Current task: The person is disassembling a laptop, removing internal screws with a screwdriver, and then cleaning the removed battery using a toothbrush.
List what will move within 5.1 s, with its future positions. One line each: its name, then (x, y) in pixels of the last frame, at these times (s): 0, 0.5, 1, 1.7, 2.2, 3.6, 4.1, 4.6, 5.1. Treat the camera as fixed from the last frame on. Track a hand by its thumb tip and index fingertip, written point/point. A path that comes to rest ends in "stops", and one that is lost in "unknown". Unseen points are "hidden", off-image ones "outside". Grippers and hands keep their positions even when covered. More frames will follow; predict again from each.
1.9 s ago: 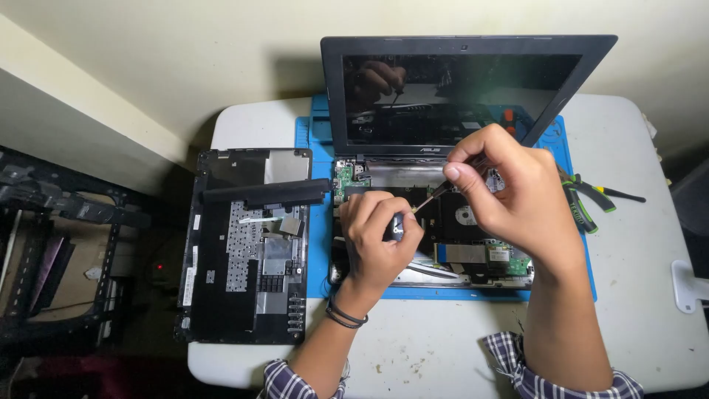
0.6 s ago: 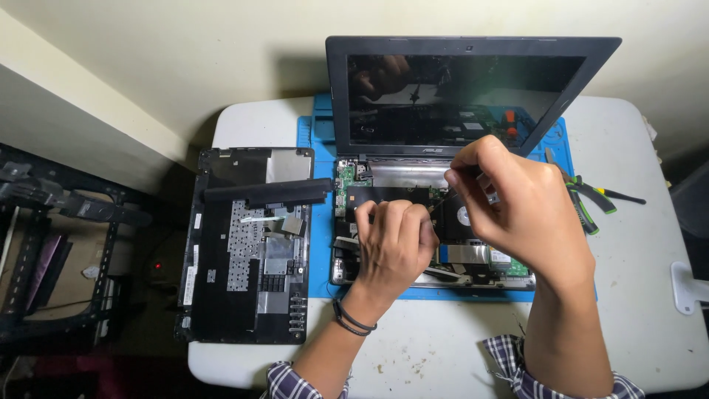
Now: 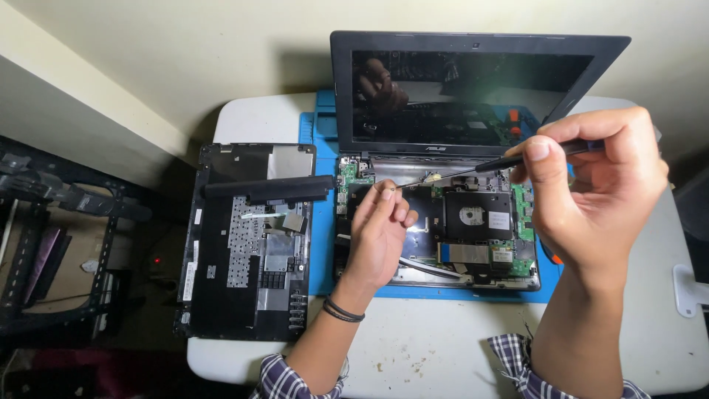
black precision screwdriver with blue cap: (501, 164) (499, 165) (503, 167) (506, 150) (393, 167) (366, 151) (375, 145) (357, 146) (347, 172)
left hand: (390, 193)/(395, 195) (393, 194)/(397, 193) (396, 195)/(404, 194) (418, 226)/(425, 220) (413, 233)/(416, 211) (414, 238)/(417, 203) (416, 238)/(417, 197) (415, 231)/(418, 199) (414, 231)/(415, 196)
right hand: (537, 131)/(558, 143) (534, 131)/(552, 146) (537, 142)/(555, 152) (552, 112)/(575, 117) (416, 162)/(408, 159) (365, 152)/(350, 126) (367, 149)/(368, 127) (358, 146)/(346, 120) (346, 164)/(332, 154)

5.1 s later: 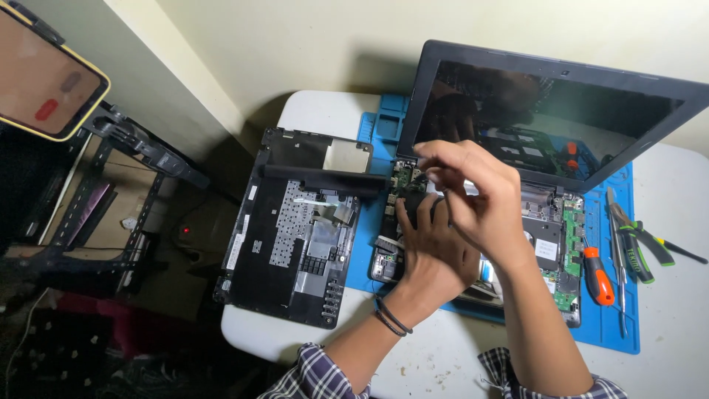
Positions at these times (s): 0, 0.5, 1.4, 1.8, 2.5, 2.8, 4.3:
black precision screwdriver with blue cap: (423, 172) (434, 156) (436, 165) (438, 156) (441, 160) (440, 160) (452, 156)
left hand: (463, 243)/(469, 209) (462, 246)/(468, 210) (462, 248)/(468, 223) (464, 243)/(468, 208) (461, 247)/(469, 215) (459, 251)/(467, 216) (463, 253)/(467, 227)
right hand: (422, 165)/(414, 152) (433, 154)/(430, 137) (434, 149)/(440, 145) (436, 156)/(434, 140) (436, 150)/(440, 145) (424, 159)/(432, 151) (442, 149)/(448, 149)

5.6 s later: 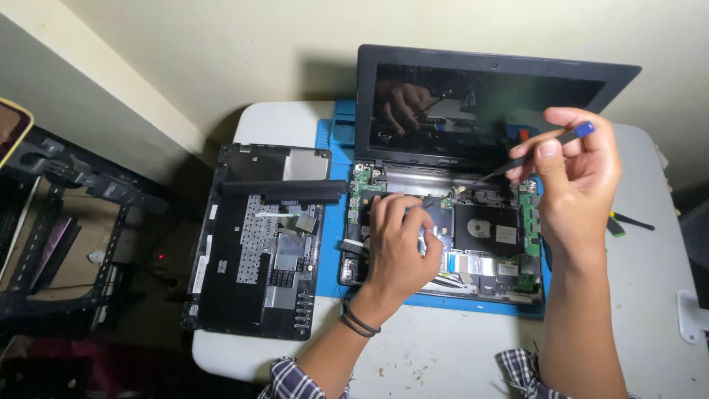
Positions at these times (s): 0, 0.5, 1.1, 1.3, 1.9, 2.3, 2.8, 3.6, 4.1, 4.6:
black precision screwdriver with blue cap: (518, 161) (502, 173) (485, 190) (497, 189) (555, 160) (553, 163) (574, 165) (583, 159) (412, 188) (397, 196)
left hand: (426, 233)/(425, 229) (444, 223)/(442, 209) (443, 227)/(445, 230) (424, 218)/(428, 222) (428, 209)/(430, 207) (434, 216)/(436, 210) (459, 229)/(452, 214) (484, 267)/(490, 259) (466, 249)/(446, 232) (467, 249)/(447, 205)
right hand: (545, 135)/(553, 119) (519, 155)/(512, 131) (493, 174)/(484, 157) (506, 167)/(501, 155) (605, 135)/(613, 120) (603, 138)/(609, 123) (617, 134)/(623, 124) (631, 130)/(630, 117) (425, 181)/(427, 170) (406, 190)/(406, 182)

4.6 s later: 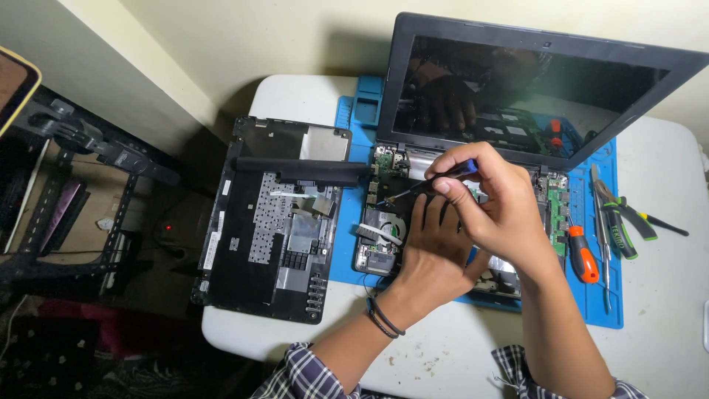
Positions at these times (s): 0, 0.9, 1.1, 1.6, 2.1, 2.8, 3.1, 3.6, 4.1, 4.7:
black precision screwdriver with blue cap: (428, 184) (419, 176) (411, 182) (412, 181) (413, 180) (418, 178) (416, 180) (410, 185) (405, 188) (406, 190)
left hand: (492, 244)/(474, 197) (494, 246)/(477, 210) (494, 247)/(478, 212) (491, 246)/(475, 209) (484, 246)/(478, 210) (487, 246)/(476, 213) (491, 246)/(478, 208) (482, 244)/(479, 208) (493, 245)/(478, 206) (476, 247)/(473, 213)
right hand: (438, 178)/(439, 170) (436, 157)/(418, 131) (420, 161)/(420, 149) (432, 163)/(413, 137) (417, 167)/(413, 138) (427, 162)/(414, 126) (425, 163)/(418, 137) (414, 170)/(413, 142) (413, 173)/(417, 148) (411, 178)/(410, 163)

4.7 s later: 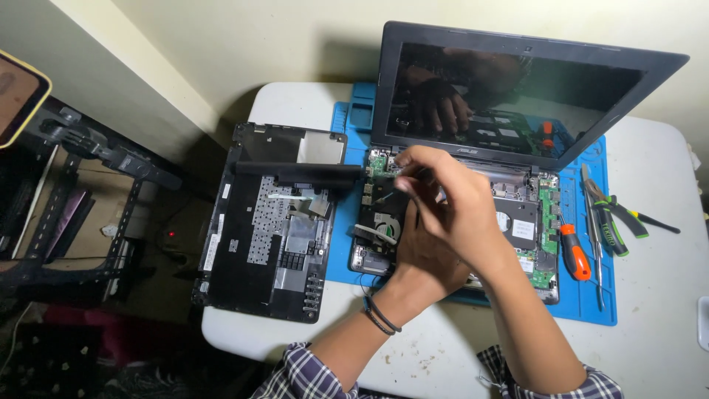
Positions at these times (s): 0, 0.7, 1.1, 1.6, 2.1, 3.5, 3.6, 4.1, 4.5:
black precision screwdriver with blue cap: (395, 188) (405, 182) (407, 179) (418, 174) (519, 184) (425, 116) (428, 119) (497, 171) (511, 196)
white and black toothbrush: (385, 237) (385, 237) (385, 237) (385, 237) (385, 237) (447, 227) (476, 216) (494, 217) (505, 214)
left hand: (468, 245)/(466, 213) (472, 241)/(466, 214) (484, 243)/(469, 211) (477, 239)/(465, 211) (464, 224)/(457, 237) (375, 165)/(381, 153) (379, 167)/(385, 155) (426, 196)/(437, 186) (451, 209)/(455, 190)
right hand: (400, 177)/(399, 162) (406, 182)/(397, 148) (413, 173)/(405, 149) (433, 154)/(442, 141) (561, 167)/(573, 157) (449, 241)/(457, 235) (476, 230)/(486, 225) (501, 221)/(506, 197) (532, 188)/(520, 188)

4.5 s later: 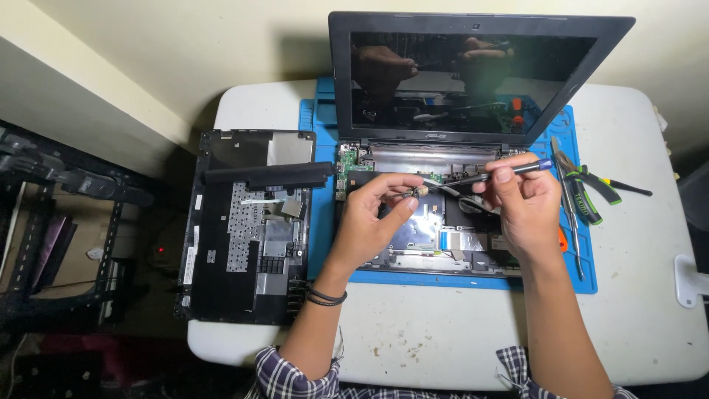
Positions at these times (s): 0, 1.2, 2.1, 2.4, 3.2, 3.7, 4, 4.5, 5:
black precision screwdriver with blue cap: (479, 178) (483, 182) (454, 179) (474, 171) (488, 172) (492, 175) (497, 174) (505, 183) (462, 223)
left hand: (419, 198)/(422, 178) (420, 198)/(425, 190) (387, 173)/(381, 176) (387, 172)/(380, 172) (403, 183)/(386, 181) (408, 184)/(390, 180) (409, 185)/(394, 179) (394, 198)/(396, 157) (317, 169)/(336, 151)
right hand: (499, 168)/(489, 169) (502, 175)/(495, 173) (477, 174)/(472, 170) (506, 160)/(507, 156) (530, 163)/(529, 157) (538, 164)/(536, 158) (542, 164)/(542, 159) (541, 175)/(548, 169) (476, 212)/(481, 212)

